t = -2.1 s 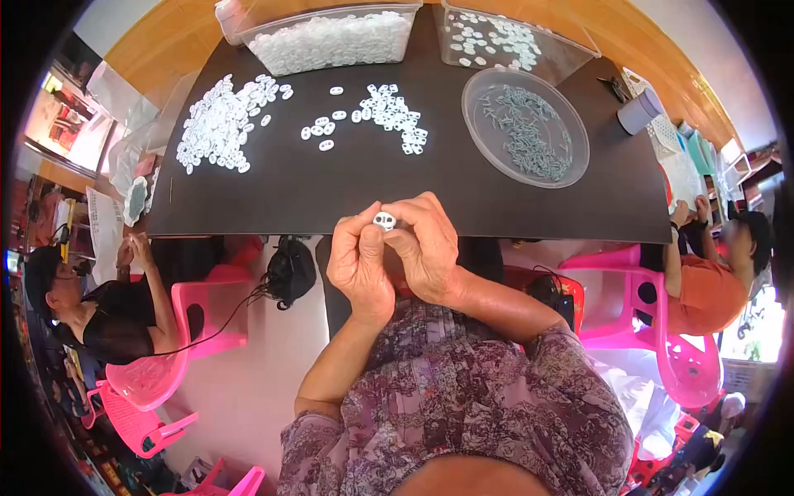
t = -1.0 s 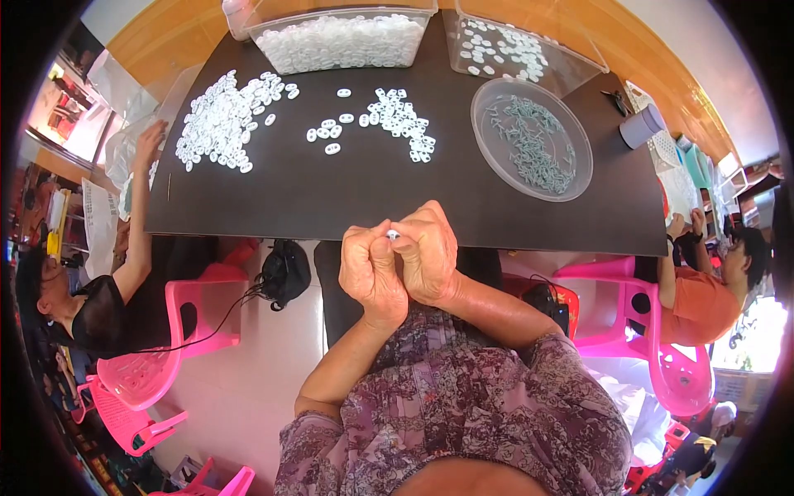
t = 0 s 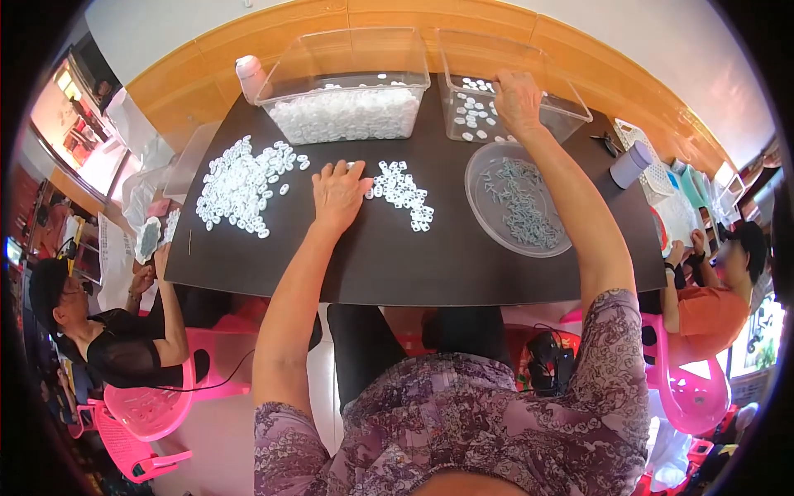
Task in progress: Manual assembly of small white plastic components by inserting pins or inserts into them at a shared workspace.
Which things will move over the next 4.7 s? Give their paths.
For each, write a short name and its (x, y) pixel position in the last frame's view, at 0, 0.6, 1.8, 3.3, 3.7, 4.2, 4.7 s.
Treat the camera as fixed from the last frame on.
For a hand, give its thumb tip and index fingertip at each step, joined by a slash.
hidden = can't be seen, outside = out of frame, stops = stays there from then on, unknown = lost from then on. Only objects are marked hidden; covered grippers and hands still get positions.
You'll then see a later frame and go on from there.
left hand: (364, 182)/(360, 166) (356, 179)/(360, 169) (415, 226)/(415, 219) (389, 269)/(393, 265) (390, 279)/(393, 276) (385, 277)/(385, 270) (386, 279)/(387, 274)
right hand: (497, 83)/(498, 81) (497, 79)/(498, 79) (453, 204)/(451, 198) (403, 268)/(404, 273) (397, 266)/(397, 268) (425, 227)/(424, 223) (419, 222)/(418, 220)

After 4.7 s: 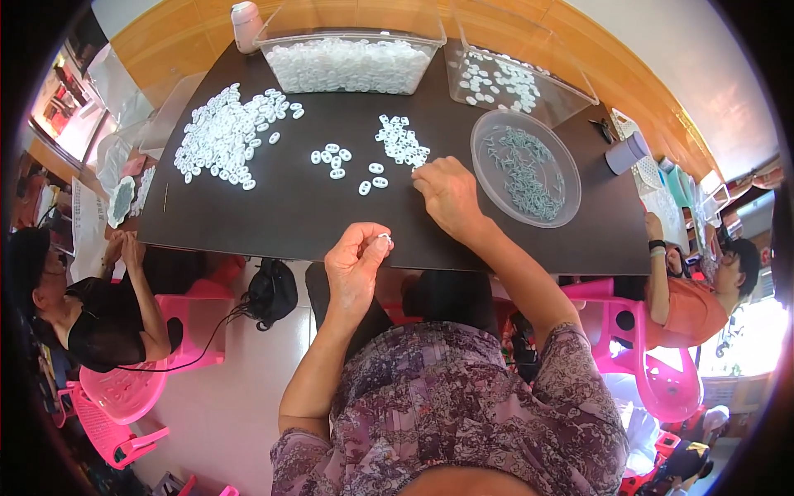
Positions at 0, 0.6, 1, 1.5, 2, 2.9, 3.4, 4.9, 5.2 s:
white two-hole plastic base: (385, 237) (382, 242) (383, 242) (385, 242) (391, 238) (399, 252) (391, 249) (372, 243) (367, 242)
small grey pin: hidden hidden hidden hidden hidden (406, 249) (397, 247) (377, 240) (375, 238)
right hand: (420, 182)/(419, 179) (513, 174)/(514, 169) (510, 183)/(513, 185) (507, 183)/(509, 183) (492, 194)/(494, 189) (412, 253)/(414, 243) (402, 250)/(401, 241) (385, 239)/(387, 239) (388, 191)/(377, 181)

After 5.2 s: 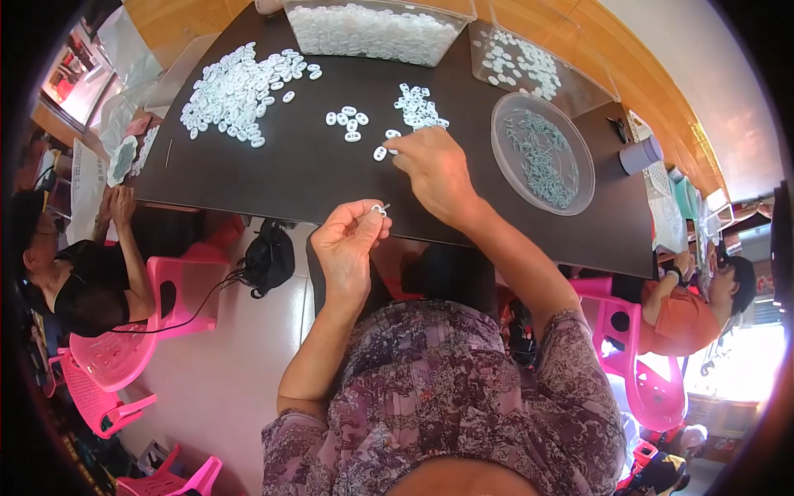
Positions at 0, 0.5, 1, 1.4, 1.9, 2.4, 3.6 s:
white two-hole plastic base: (378, 210) (375, 211) (376, 207) (384, 208) (386, 210) (384, 210) (408, 216)
white oval two-hole cap: (380, 153) (386, 164) (394, 176) (399, 188) (394, 194) (391, 197) (408, 208)
left hand: (377, 207)/(380, 206) (373, 210)/(376, 205) (375, 207)/(376, 196) (384, 210)/(384, 198) (387, 211)/(387, 201) (385, 213)/(386, 202) (411, 219)/(405, 197)
right hand: (404, 158)/(393, 147) (380, 159)/(378, 156) (401, 172)/(393, 168) (408, 184)/(399, 179) (404, 193)/(396, 184) (403, 196)/(396, 189) (424, 207)/(417, 199)

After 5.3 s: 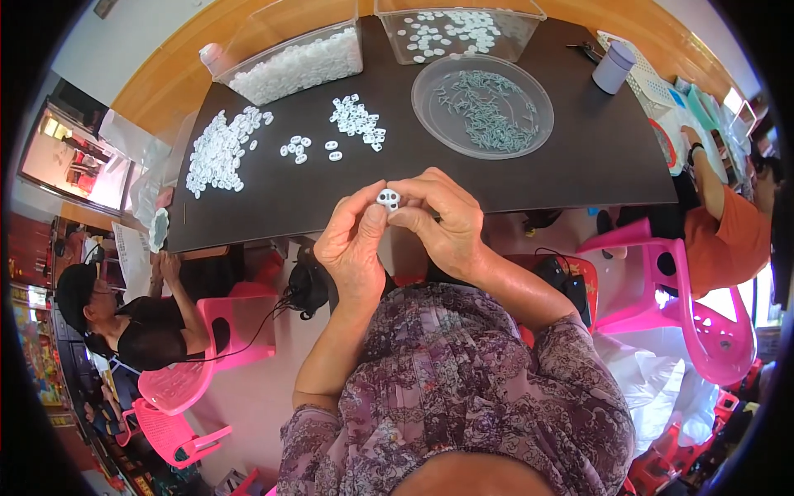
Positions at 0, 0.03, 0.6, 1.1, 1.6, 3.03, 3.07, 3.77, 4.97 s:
white two-hole plastic base: (390, 206) (390, 205) (380, 195) (370, 186) (368, 185) hidden hidden hidden hidden
white oval two-hole cap: (388, 197) (389, 198) (379, 188) (369, 181) (368, 182) hidden hidden hidden hidden
left hand: (381, 205)/(378, 186) (382, 205)/(379, 186) (365, 195)/(367, 179) (358, 193)/(362, 176) (360, 190)/(361, 177) (334, 198)/(333, 187) (333, 197)/(332, 187) (346, 188)/(346, 182) (362, 179)/(363, 176)
right hand: (394, 212)/(394, 188) (394, 212)/(395, 187) (379, 204)/(386, 176) (370, 190)/(377, 168) (364, 185)/(372, 173) outside outside (376, 145)/(380, 142) (462, 112)/(461, 110)

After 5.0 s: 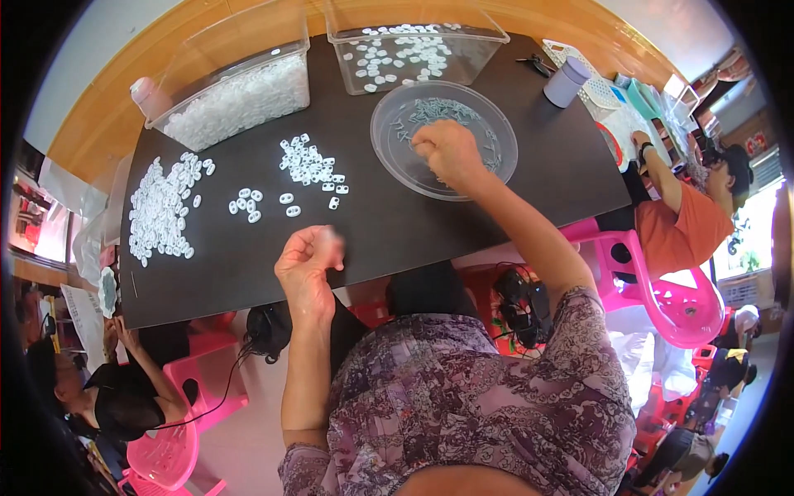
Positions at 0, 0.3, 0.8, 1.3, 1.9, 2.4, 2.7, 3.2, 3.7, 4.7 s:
white two-hole plastic base: (331, 234) (333, 238) (327, 238) (331, 236) (330, 246) (326, 252) (324, 255) (323, 255) (320, 258) (311, 258)
small grey pin: hidden hidden hidden hidden (338, 241) (336, 248) (333, 250) (331, 252) (327, 253) hidden
left hand: (327, 234)/(327, 229) (326, 236)/(327, 233) (326, 239)/(327, 235) (325, 237)/(327, 232) (331, 245)/(332, 241) (329, 253)/(330, 250) (327, 253)/(328, 251) (324, 255)/(328, 252) (324, 258)/(327, 256) (313, 259)/(315, 254)
right hand: (420, 145)/(418, 143) (419, 153)/(415, 153) (414, 150)/(413, 148) (409, 155)/(413, 154) (353, 238)/(347, 233) (340, 249)/(340, 239) (339, 249)/(339, 240) (336, 252)/(337, 244) (332, 256)/(331, 246) (323, 255)/(327, 251)

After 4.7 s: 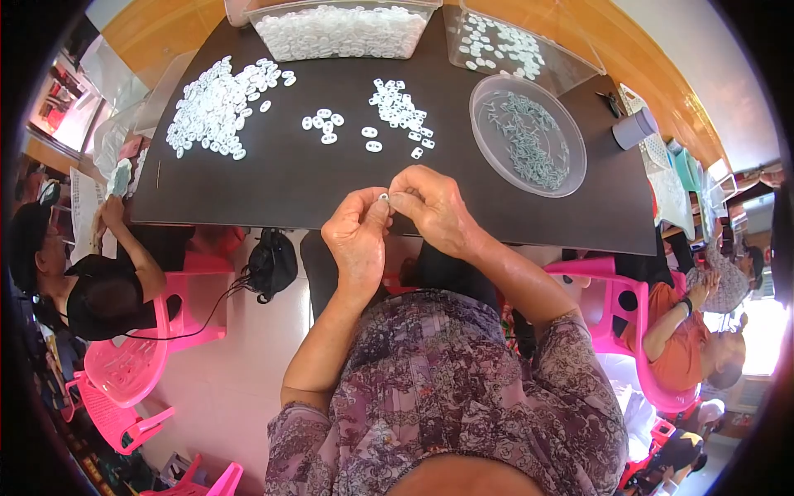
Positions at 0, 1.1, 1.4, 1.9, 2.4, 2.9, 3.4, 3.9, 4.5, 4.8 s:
white oval two-hole cap: (373, 146) (372, 165) (384, 179) (386, 184) (381, 186) (382, 190) (386, 193) (387, 194) stops
white two-hole plastic base: (383, 197) (357, 190) (367, 192) hidden hidden hidden (388, 200) stops
small grey pin: hidden (364, 190) (373, 189) (384, 194) (379, 195) hidden hidden hidden hidden hidden
left hand: (385, 199)/(388, 194) (353, 190)/(354, 185) (365, 191)/(365, 186) (375, 193)/(374, 192) (371, 193)/(369, 193) (376, 194)/(375, 192) (381, 198)/(377, 181) (383, 198)/(381, 180) stops
right hand: (395, 198)/(400, 196) (380, 168)/(387, 162) (392, 180)/(389, 169) (396, 186)/(391, 178) (391, 188)/(386, 181) (392, 191)/(387, 184) (396, 193)/(390, 188) (398, 201)/(391, 188) (399, 204)/(395, 181) (399, 206)/(399, 182)

